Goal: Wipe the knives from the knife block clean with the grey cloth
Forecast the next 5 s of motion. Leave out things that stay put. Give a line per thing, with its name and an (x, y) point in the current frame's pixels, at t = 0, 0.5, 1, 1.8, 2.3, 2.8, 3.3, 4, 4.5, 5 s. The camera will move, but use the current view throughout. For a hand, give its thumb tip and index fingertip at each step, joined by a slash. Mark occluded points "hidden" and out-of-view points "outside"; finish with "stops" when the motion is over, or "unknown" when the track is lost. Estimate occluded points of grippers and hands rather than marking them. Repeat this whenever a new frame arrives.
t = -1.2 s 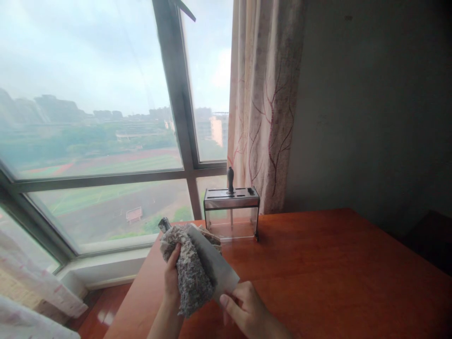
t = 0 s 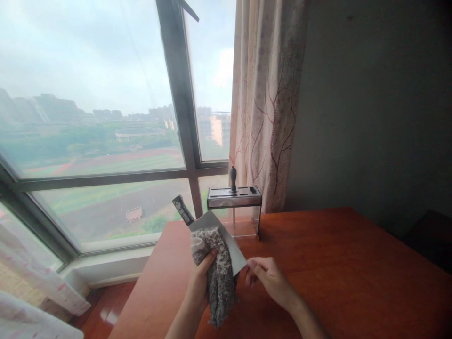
grey fluffy cloth: (218, 270) (226, 274) (228, 279) (227, 276) (224, 275) stops
cleaver with dark handle: (212, 233) (223, 231) (225, 240) (229, 192) (219, 162) (213, 166) (216, 175) (220, 208) stops
left hand: (220, 252)/(224, 254) (229, 259)/(226, 250) (235, 264)/(232, 250) (229, 257)/(226, 247) (222, 250)/(223, 246) stops
right hand: (251, 260)/(245, 275) (228, 217)/(230, 193) (212, 214)/(213, 184) (222, 158)/(231, 135) (212, 135)/(218, 104) (204, 141)/(204, 108) (204, 149)/(208, 124) (211, 187)/(221, 163) (215, 175)/(221, 161) (231, 169)/(236, 157)

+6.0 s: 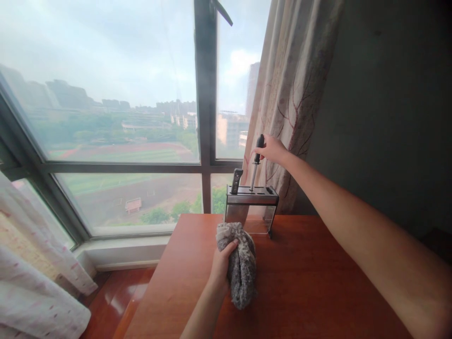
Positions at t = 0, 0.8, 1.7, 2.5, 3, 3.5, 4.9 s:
grey fluffy cloth: (240, 263) (241, 262) (233, 256) (197, 241) (204, 242) (221, 248) (215, 246)
honing steel with black handle: (255, 170) (273, 162) (275, 203) (241, 247) (238, 251) (234, 256) (230, 259)
left hand: (237, 241)/(237, 238) (238, 241)/(238, 237) (220, 236)/(231, 230) (176, 232)/(184, 220) (187, 232)/(196, 221) (214, 235)/(222, 231) (209, 239)/(216, 228)
right hand: (255, 151)/(257, 145) (272, 136)/(277, 130) (294, 188)/(297, 183) (270, 251)/(263, 259) (260, 257)/(253, 266) (249, 270)/(241, 268) (245, 275)/(238, 271)

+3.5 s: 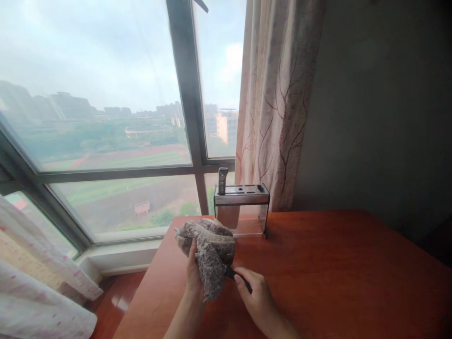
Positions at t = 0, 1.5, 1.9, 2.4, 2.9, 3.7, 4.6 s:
grey fluffy cloth: (208, 253) (204, 251) (204, 251) (186, 247) (172, 246) (196, 248) (225, 253)
honing steel with black handle: (218, 264) (215, 266) (216, 266) (211, 264) (217, 261) (217, 267) (226, 254)
left hand: (201, 240)/(210, 236) (197, 244)/(204, 233) (197, 242)/(204, 233) (177, 240)/(179, 231) (163, 241)/(168, 229) (189, 240)/(194, 231) (227, 249)/(225, 241)
right hand: (236, 277)/(229, 274) (234, 281)/(226, 277) (231, 285)/(227, 274) (235, 281)/(230, 275) (245, 265)/(243, 271) (235, 277)/(233, 283) (243, 270)/(240, 279)

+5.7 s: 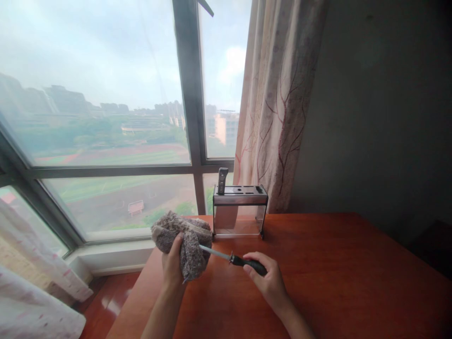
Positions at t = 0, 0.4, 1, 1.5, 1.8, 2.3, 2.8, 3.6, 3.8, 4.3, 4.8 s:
grey fluffy cloth: (186, 243) (202, 244) (208, 246) (221, 250) (223, 252) (200, 245) (217, 251) (191, 243) (186, 243) (223, 254) (202, 245)
honing steel with black handle: (219, 254) (231, 251) (224, 254) (223, 250) (226, 249) (227, 251) (223, 253) (227, 252) (226, 253) (222, 250) (224, 249)
left hand: (184, 234)/(183, 232) (200, 239)/(196, 232) (205, 243)/(210, 238) (226, 256)/(219, 239) (227, 252)/(220, 239) (199, 238)/(196, 232) (214, 244)/(215, 241) (187, 238)/(189, 234) (182, 237)/(185, 234) (221, 247)/(219, 242) (200, 238)/(198, 235)
right hand: (246, 266)/(243, 262) (260, 250)/(255, 255) (253, 255)/(248, 268) (251, 255)/(251, 274) (252, 258)/(248, 265) (255, 258)/(251, 260) (249, 262)/(245, 269) (257, 255)/(253, 260) (257, 255)/(253, 261) (248, 261)/(244, 270) (249, 263)/(246, 257)

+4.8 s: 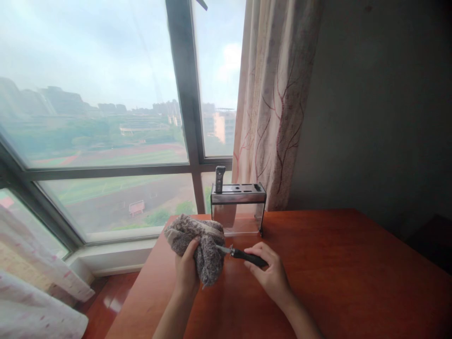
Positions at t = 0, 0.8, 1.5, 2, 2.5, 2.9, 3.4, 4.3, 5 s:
grey fluffy cloth: (200, 245) (184, 242) (188, 251) (191, 249) (175, 241) (187, 242) (193, 244) (195, 243) (205, 245)
honing steel with black handle: (222, 249) (223, 244) (236, 243) (240, 241) (222, 248) (211, 254) (208, 253) (210, 250) (214, 253)
left hand: (198, 238)/(196, 235) (181, 234)/(180, 232) (188, 239)/(186, 234) (195, 242)/(189, 241) (173, 233)/(169, 229) (183, 236)/(185, 228) (186, 237)/(187, 231) (190, 236)/(191, 229) (201, 238)/(202, 233)
right hand: (247, 262)/(245, 256) (258, 250)/(256, 245) (274, 238)/(270, 240) (277, 237)/(274, 235) (254, 249)/(255, 264) (237, 270)/(235, 270) (234, 277)/(230, 265) (235, 271)/(232, 261) (242, 265)/(232, 271)

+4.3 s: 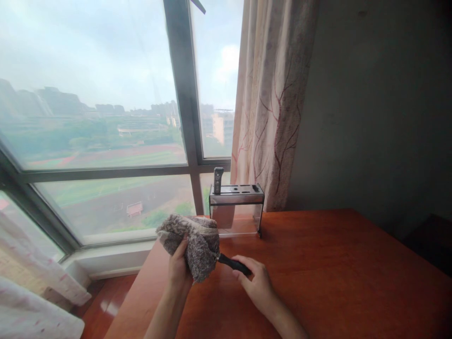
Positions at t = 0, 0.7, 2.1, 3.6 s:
grey fluffy cloth: (194, 244) (204, 246) (216, 248) (218, 249)
honing steel with black handle: (209, 251) (213, 254) (213, 247) (219, 246)
left hand: (189, 237)/(190, 230) (200, 239)/(201, 234) (222, 246)/(214, 238) (220, 244)/(216, 238)
right hand: (234, 271)/(231, 261) (241, 266)/(231, 271) (240, 265)/(236, 257) (241, 265)/(235, 259)

